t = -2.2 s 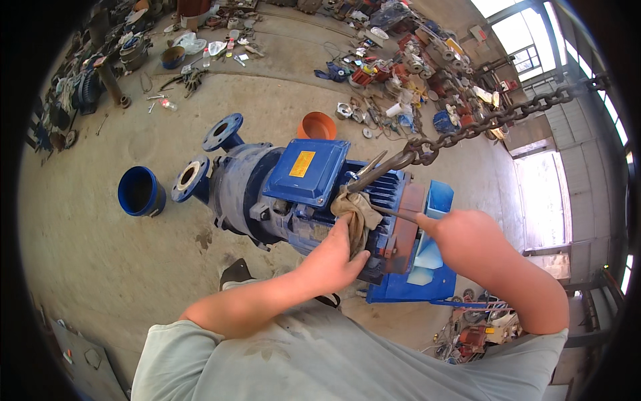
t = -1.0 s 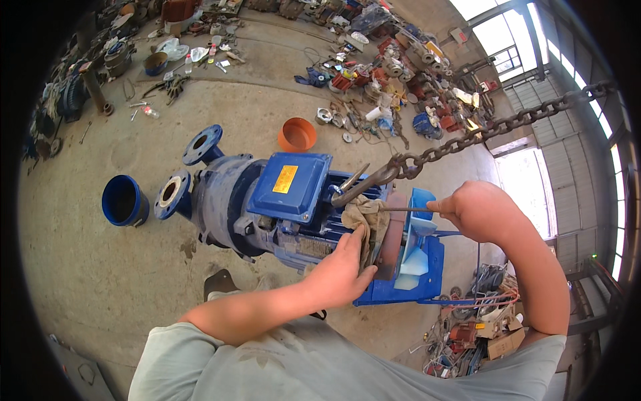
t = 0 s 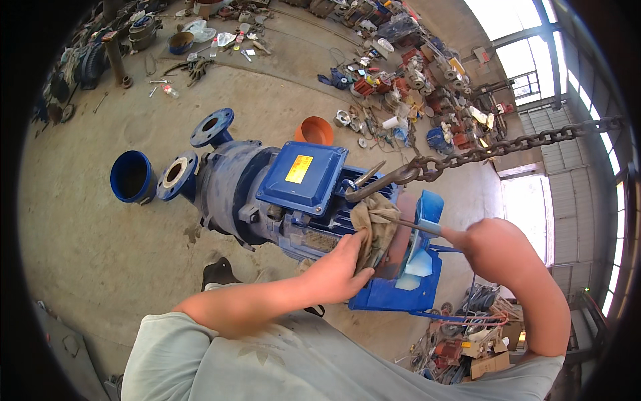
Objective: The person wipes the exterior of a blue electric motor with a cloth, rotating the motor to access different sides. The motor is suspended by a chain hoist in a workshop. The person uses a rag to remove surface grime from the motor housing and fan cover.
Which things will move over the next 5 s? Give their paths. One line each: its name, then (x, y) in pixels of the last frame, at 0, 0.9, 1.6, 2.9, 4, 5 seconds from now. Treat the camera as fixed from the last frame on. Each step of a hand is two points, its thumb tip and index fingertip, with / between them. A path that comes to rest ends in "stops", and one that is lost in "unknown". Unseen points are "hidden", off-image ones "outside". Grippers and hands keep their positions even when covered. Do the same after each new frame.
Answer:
dirty beige rag: (375, 224) (360, 221) (392, 219) (377, 213) (363, 192) (381, 195)
long screwdriver: (417, 227) (393, 210) (436, 227) (422, 202) (436, 195) (432, 198)
blue electric motor with pump: (302, 205) (299, 199) (303, 197) (302, 192) (308, 181) (304, 179)
left hand: (369, 271)/(362, 229) (357, 266)/(348, 221) (382, 273)/(384, 238) (356, 261)/(356, 224) (390, 253)/(381, 210) (392, 244)/(390, 212)
right hand: (466, 246)/(443, 232) (449, 222)/(427, 215) (490, 252)/(469, 235) (463, 208)/(445, 202) (491, 208)/(470, 198) (491, 216)/(467, 203)

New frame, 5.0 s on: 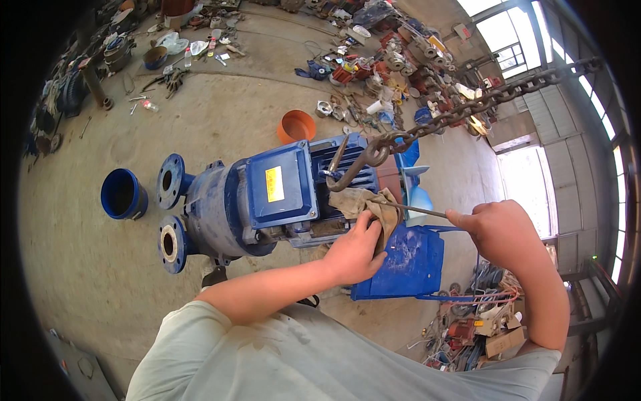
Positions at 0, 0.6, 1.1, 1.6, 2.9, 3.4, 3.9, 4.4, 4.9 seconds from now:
dirty beige rag: (368, 208) (359, 211) (369, 200) (333, 221) (330, 209) (339, 194) (339, 206) (322, 212) (303, 218)
long screwdriver: (421, 211) (404, 189) (409, 187) (340, 202) (351, 189) (389, 174) (357, 186) (338, 190) (330, 198)
blue electric motor with pump: (286, 200) (282, 197) (293, 195) (289, 202) (288, 201) (285, 196) (281, 195) (278, 191) (279, 181)
left hand: (383, 256)/(379, 224) (377, 259)/(363, 218) (407, 245)/(394, 206) (358, 245)/(329, 216) (357, 223)/(330, 198) (369, 221)/(349, 191) (356, 227)/(330, 200) (339, 224)/(317, 203) (323, 227)/(306, 211)
right hand: (483, 225)/(458, 214) (462, 188)/(436, 183) (472, 183)/(444, 180) (392, 189)/(367, 191) (408, 174)/(379, 174) (444, 165)/(422, 164) (407, 184)/(380, 176) (391, 175)/(363, 175) (377, 199)/(357, 192)

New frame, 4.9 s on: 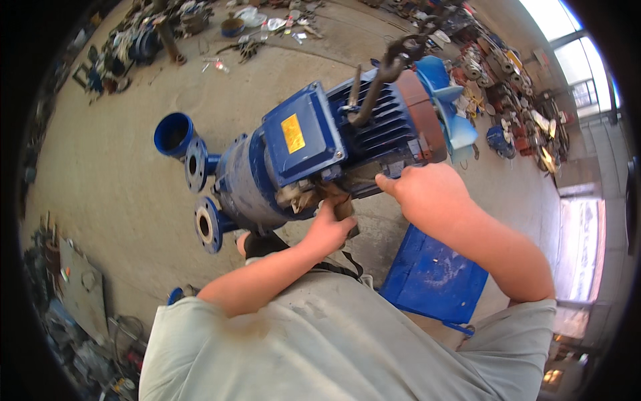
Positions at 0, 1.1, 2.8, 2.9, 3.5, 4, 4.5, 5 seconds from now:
dirty beige rag: (335, 203) (324, 268) (339, 233) (350, 235) (395, 178) (415, 187) (397, 161) (337, 207)
long screwdriver: (363, 180) (317, 230) (304, 128) (303, 126) (315, 133) (312, 122) (309, 117) (304, 116)
blue electric motor with pump: (312, 152) (351, 184) (341, 190) (340, 189) (345, 186) (345, 176) (342, 176) (340, 178)
left hand: (355, 217)/(342, 197) (350, 262)/(357, 267) (300, 151)/(276, 176) (300, 150)/(276, 174) (312, 154)/(323, 149) (311, 143)/(317, 149) (308, 138)/(315, 142) (308, 137)/(314, 140)
right hand: (420, 194)/(398, 180) (316, 277)/(321, 245) (345, 234)/(356, 221) (354, 233)/(364, 220) (364, 193)/(381, 174) (413, 193)/(425, 183) (395, 162)/(397, 156) (328, 218)/(338, 204)

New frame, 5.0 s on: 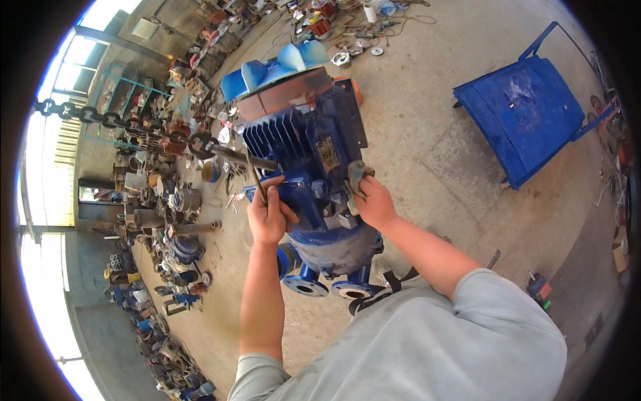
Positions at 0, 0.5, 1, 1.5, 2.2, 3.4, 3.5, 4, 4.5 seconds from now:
dirty beige rag: (357, 180) (346, 186) (363, 189) (350, 191) (328, 207) (373, 220) (378, 223) (385, 216) (359, 140)
long screwdriver: (256, 180) (256, 175) (257, 170) (249, 174) (256, 172) (222, 199) (213, 202) (210, 200) (218, 209)
blue electric motor with pump: (309, 178) (309, 179) (312, 178) (317, 172) (315, 178) (329, 170) (328, 172) (325, 182) (327, 172)
left hand: (270, 186)/(281, 179) (271, 185)/(282, 177) (271, 181)/(282, 173) (267, 183)/(279, 175) (271, 182)/(284, 173) (247, 197)/(256, 185) (234, 195)/(240, 183) (257, 214)/(228, 195) (247, 209)/(253, 199)
right hand: (361, 194)/(354, 179) (350, 194)/(347, 179) (365, 191)/(353, 175) (340, 209)/(329, 196) (332, 219)/(336, 203) (381, 221)/(374, 204) (390, 226)/(377, 208) (389, 216)/(387, 200) (350, 149)/(364, 132)

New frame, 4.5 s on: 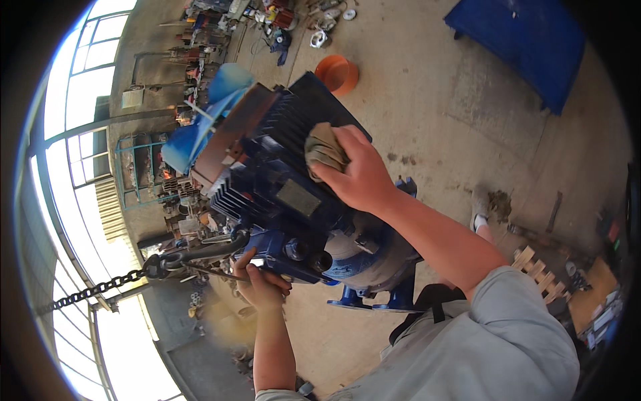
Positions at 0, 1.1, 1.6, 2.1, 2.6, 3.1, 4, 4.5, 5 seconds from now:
dirty beige rag: (324, 150) (306, 145) (326, 175) (342, 200) (351, 208) (325, 174) (395, 187) (365, 174) (394, 196)
long screwdriver: (219, 274) (252, 250) (249, 247) (243, 245) (237, 244) (238, 249) (232, 252) (222, 265) (219, 270)
left hand: (245, 264)/(251, 249) (265, 252)/(273, 236) (266, 250)/(273, 235) (262, 247)/(267, 234) (258, 248)/(263, 235) (258, 252)/(264, 238) (255, 254)/(260, 241) (249, 260)/(254, 248) (245, 265)/(251, 251)
right hand: (316, 167)/(328, 136) (305, 139)/(303, 126) (325, 169)/(316, 150) (336, 188)/(330, 176) (339, 188)/(339, 183) (320, 165)/(324, 160) (391, 189)/(389, 176) (358, 169)/(361, 169) (400, 196)/(396, 180)

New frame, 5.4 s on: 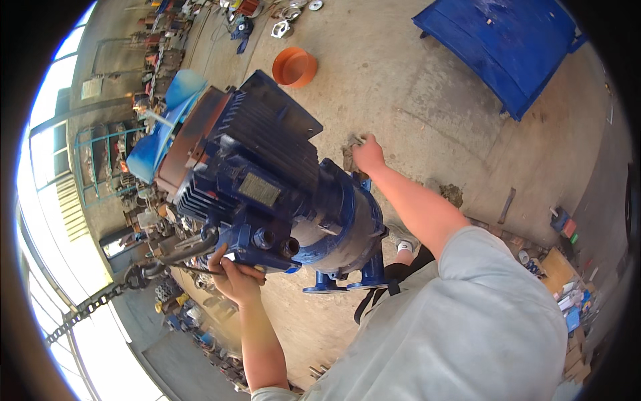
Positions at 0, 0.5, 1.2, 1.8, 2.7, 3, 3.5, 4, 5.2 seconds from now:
dirty beige rag: (352, 152) (322, 236) (308, 226) (368, 154) (365, 217) (346, 228) (345, 276) (323, 223) (260, 222)
long screwdriver: (197, 270) (219, 221) (225, 167) (228, 159) (330, 223) (302, 244) (310, 259) (237, 243) hidden
blue electric motor with pump: (275, 195) (281, 181) (290, 186) (290, 176) (291, 182) (291, 182) (291, 182) (279, 189) (301, 180)
left hand: (219, 258)/(222, 246) (236, 220)/(241, 208) (242, 192)/(248, 181) (247, 187)/(253, 177) (352, 249)/(353, 234) (318, 260)/(324, 258) (321, 283)/(325, 270) (252, 243)/(226, 218) (231, 222)/(200, 192)
right hand: (355, 142)/(359, 138) (322, 234)/(319, 224) (321, 222)/(303, 218) (367, 158)/(365, 144) (384, 203)/(370, 195) (371, 197)/(363, 180) (342, 247)/(340, 246) (333, 203)/(314, 197) (264, 232)/(258, 221)

